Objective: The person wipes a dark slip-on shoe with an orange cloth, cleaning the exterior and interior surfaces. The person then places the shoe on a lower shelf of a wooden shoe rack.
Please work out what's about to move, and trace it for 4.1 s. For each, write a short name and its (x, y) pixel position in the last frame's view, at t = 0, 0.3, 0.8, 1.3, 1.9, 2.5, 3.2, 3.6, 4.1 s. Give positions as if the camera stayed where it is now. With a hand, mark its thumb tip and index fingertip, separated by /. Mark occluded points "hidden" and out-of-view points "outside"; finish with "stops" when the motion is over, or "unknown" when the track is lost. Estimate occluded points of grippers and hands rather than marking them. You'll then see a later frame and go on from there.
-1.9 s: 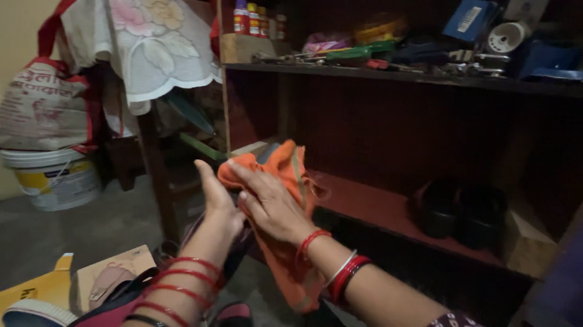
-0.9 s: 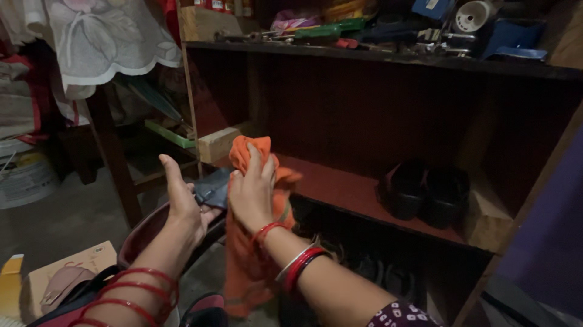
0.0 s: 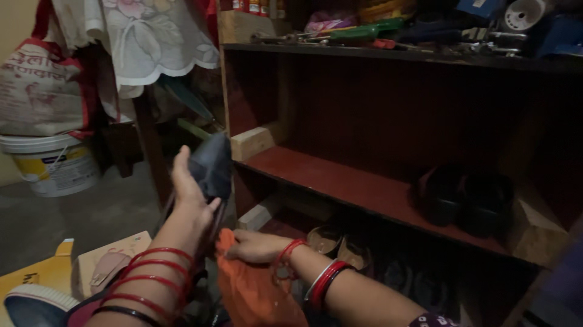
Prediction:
dark slip-on shoe: (206, 191) (224, 198) (273, 190) (311, 200) (362, 254) (354, 267) (356, 246) (362, 249) (361, 251)
orange cloth: (253, 286) (253, 314) stops
left hand: (183, 147)/(200, 156) (202, 146)/(224, 160) (275, 138)/(267, 162) (294, 201)/(291, 203) (345, 235)/(339, 249) (338, 252)/(327, 265) (348, 224)/(338, 227) (357, 234)/(343, 231) (357, 246)/(344, 234)
right hand: (223, 254)/(229, 250) (236, 235)/(240, 215) (282, 180)/(273, 180) (327, 179)/(327, 189) (381, 243)/(382, 245) (371, 262)/(374, 265) (368, 239)/(369, 244) (378, 235)/(382, 239) (374, 240)/(378, 246)

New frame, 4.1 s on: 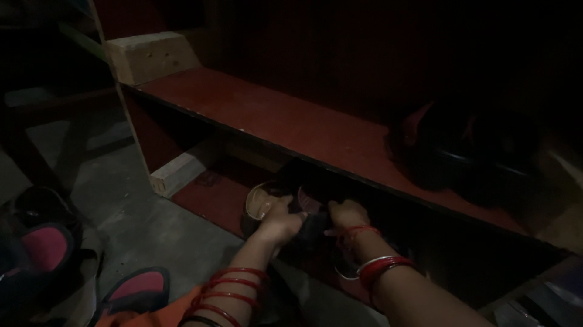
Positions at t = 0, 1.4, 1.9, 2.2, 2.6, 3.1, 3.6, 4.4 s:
dark slip-on shoe: (312, 218) (312, 217) (307, 219) (287, 212) hidden hidden hidden hidden
left hand: (306, 214)/(290, 195) (312, 221)/(291, 202) (304, 200)/(295, 196) (279, 172)/(286, 182) (192, 103)/(219, 132) outside/(65, 50) outside (138, 70)/(161, 110)
right hand: (332, 203)/(336, 210) (324, 208)/(331, 206) (318, 196)/(330, 195) (296, 183)/(305, 177) (251, 160)/(244, 163) (115, 45)/(119, 71) outside/(120, 40) (209, 183)/(216, 171)

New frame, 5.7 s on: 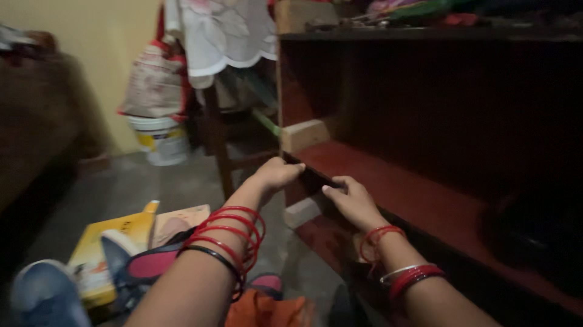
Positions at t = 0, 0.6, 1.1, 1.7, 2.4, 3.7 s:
dark slip-on shoe: hidden (362, 243) (373, 252) (373, 240) (326, 224) (335, 237)
left hand: (304, 166)/(297, 175) (364, 212)/(357, 208) (374, 230)/(370, 224) (361, 227)/(361, 209) (334, 202)/(327, 217) (327, 212)/(330, 222)
right hand: (327, 188)/(335, 180) (373, 198)/(377, 189) (391, 261)/(412, 243) (382, 246)/(394, 240) (330, 222)/(334, 209) (333, 228)/(341, 223)

